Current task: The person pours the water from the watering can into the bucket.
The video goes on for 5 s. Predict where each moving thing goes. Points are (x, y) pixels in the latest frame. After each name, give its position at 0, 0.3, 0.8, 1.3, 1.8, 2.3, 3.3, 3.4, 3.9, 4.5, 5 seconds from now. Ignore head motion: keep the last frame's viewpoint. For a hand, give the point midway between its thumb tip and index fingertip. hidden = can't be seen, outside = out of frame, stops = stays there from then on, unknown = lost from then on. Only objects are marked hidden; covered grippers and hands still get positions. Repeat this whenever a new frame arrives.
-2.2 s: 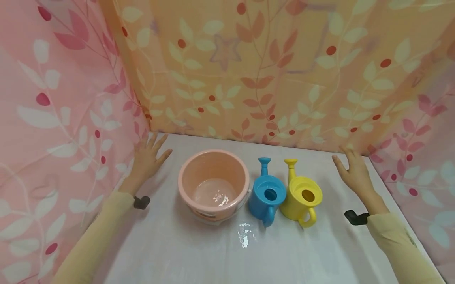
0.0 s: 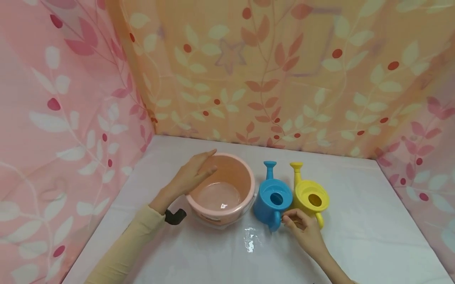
blue watering can: (273, 202) (273, 202) (273, 201) (274, 201) (275, 201) (278, 199) (285, 195) (285, 195) (281, 193) (281, 189) (282, 188)
right hand: (283, 218) (274, 221) (270, 221) (279, 222) (283, 221) (292, 217) (306, 206) (307, 205) (305, 197) (305, 190) (306, 187)

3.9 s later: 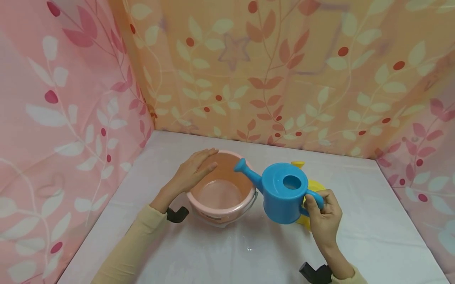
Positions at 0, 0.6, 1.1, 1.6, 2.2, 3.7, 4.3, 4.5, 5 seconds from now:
blue watering can: (284, 192) (284, 189) (285, 188) (285, 186) (286, 185) stops
right hand: (308, 197) (309, 190) (310, 187) (308, 184) (309, 181) (307, 179) stops

